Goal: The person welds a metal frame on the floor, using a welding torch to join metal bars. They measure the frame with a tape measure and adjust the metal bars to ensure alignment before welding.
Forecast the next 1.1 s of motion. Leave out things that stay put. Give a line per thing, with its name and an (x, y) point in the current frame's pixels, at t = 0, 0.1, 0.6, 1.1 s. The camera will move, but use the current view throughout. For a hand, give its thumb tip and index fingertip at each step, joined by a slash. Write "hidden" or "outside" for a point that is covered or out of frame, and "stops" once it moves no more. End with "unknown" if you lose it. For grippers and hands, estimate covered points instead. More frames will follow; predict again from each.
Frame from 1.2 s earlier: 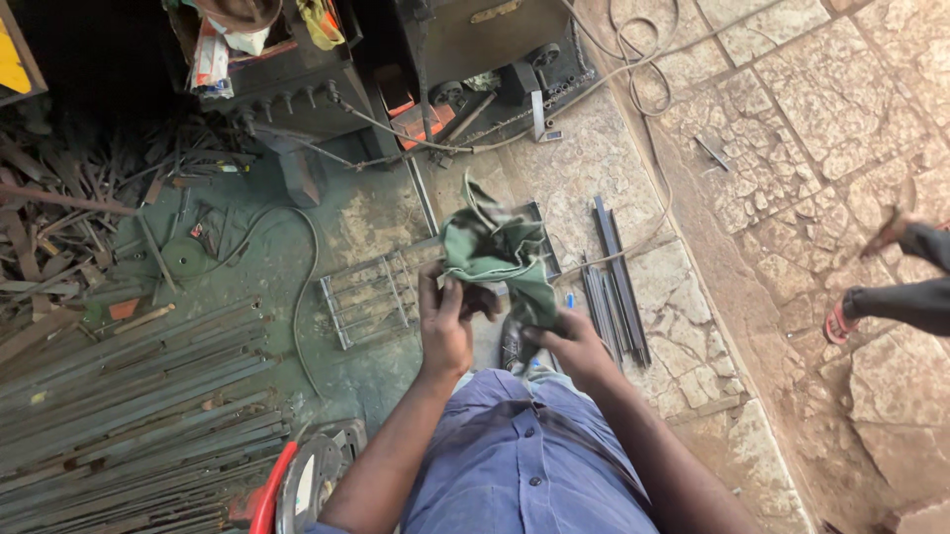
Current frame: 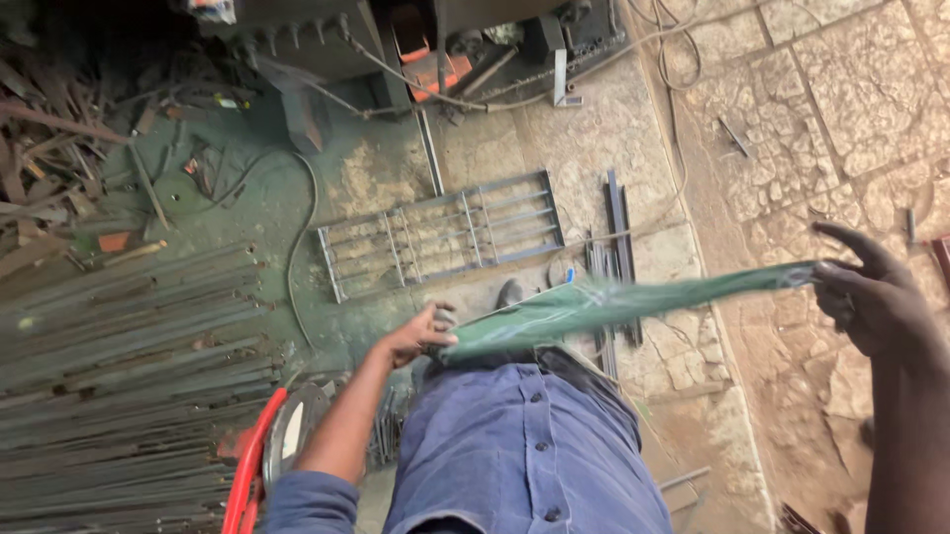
green cloth with white stripes: (609, 304) (620, 294) (614, 287) (578, 275)
left hand: (456, 346)/(458, 318) (449, 337)/(452, 316) (407, 303)/(411, 298) (323, 260)/(321, 245)
right hand: (825, 266)/(817, 227) (812, 291)/(805, 265) (835, 298)/(822, 295) (882, 259)/(859, 279)

